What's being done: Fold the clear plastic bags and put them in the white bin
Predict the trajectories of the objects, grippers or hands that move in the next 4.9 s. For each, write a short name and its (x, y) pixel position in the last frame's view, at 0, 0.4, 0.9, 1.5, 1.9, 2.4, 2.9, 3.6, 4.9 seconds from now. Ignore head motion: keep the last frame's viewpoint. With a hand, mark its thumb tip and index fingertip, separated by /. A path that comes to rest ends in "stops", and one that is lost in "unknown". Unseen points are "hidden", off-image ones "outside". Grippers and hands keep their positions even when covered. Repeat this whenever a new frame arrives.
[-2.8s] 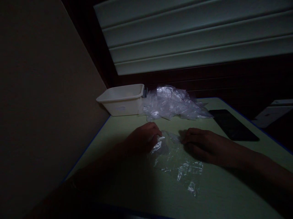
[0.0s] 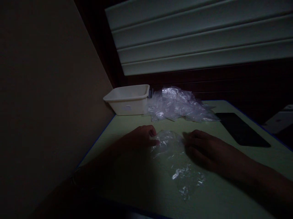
clear plastic bag: (177, 160) (178, 160) (179, 159) (182, 162) (188, 167) (192, 168) (190, 170) (186, 170) (183, 170)
left hand: (159, 143)/(154, 138) (161, 136)/(159, 131) (161, 137)/(161, 136) (166, 136)/(163, 134) (167, 137)/(164, 130) (172, 155)/(177, 154) (173, 157)/(178, 154) (169, 146)/(171, 150) (181, 146)/(174, 157)
right hand: (190, 149)/(190, 154) (189, 149)/(186, 152) (190, 148)/(185, 149) (189, 136)/(188, 142) (188, 145)/(192, 149) (191, 145)/(193, 149) (186, 148)/(187, 151) (184, 153)/(187, 157) (186, 155)/(188, 158)

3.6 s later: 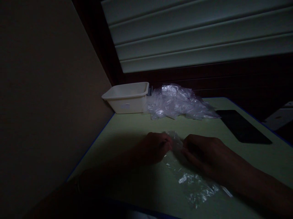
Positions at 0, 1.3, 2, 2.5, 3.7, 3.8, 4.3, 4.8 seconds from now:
clear plastic bag: (186, 168) (183, 168) (181, 167) (176, 168) (172, 167) (172, 167) (174, 160) (180, 145)
left hand: (169, 144)/(172, 148) (182, 144)/(175, 155) (165, 147)/(164, 152) (163, 149)/(158, 155) (158, 150)/(147, 156) (157, 148)/(149, 154) (153, 157)/(160, 153) (164, 142)/(169, 135)
right hand: (185, 151)/(188, 154) (187, 153)/(188, 156) (186, 158)/(186, 162) (189, 181)/(180, 182) (188, 189)/(178, 192) (188, 188)/(178, 189) (186, 177)/(181, 180) (188, 159)/(182, 158)

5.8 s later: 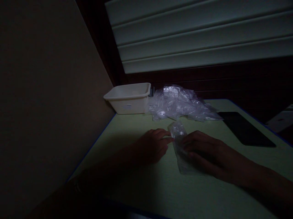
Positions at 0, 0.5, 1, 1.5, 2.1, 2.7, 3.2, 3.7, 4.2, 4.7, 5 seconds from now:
clear plastic bag: (183, 148) (184, 148) (184, 149) (186, 149) (187, 150) (186, 150) (186, 151) (191, 160) (190, 159) stops
left hand: (167, 147)/(175, 141) (166, 149)/(175, 140) (167, 149)/(176, 140) (166, 150)/(177, 141) (167, 150)/(178, 142) (166, 149)/(177, 142) (167, 150)/(177, 143) (173, 158)/(184, 151) (172, 157)/(181, 148) (172, 140)/(172, 127) (181, 143)/(178, 148)
right hand: (191, 158)/(182, 155) (190, 153)/(183, 153) (196, 124)/(191, 126) (195, 121)/(187, 122) (195, 117)/(185, 116) (197, 126)/(188, 130) (197, 130)/(198, 140) (188, 133)/(198, 142) (185, 134)/(190, 133) (187, 136)/(187, 130) (188, 132)/(188, 125)

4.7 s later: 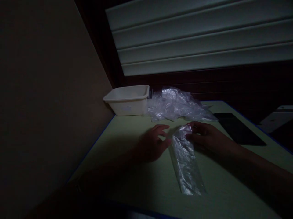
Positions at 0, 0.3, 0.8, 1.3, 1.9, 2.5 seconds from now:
clear plastic bag: (186, 159) (186, 158) (182, 150) (181, 149) (184, 147) (180, 143)
left hand: (170, 141)/(170, 128) (179, 143)/(176, 148) (173, 137)/(172, 142) (173, 137)/(172, 143) (174, 139)/(171, 146) (173, 138)/(173, 145)

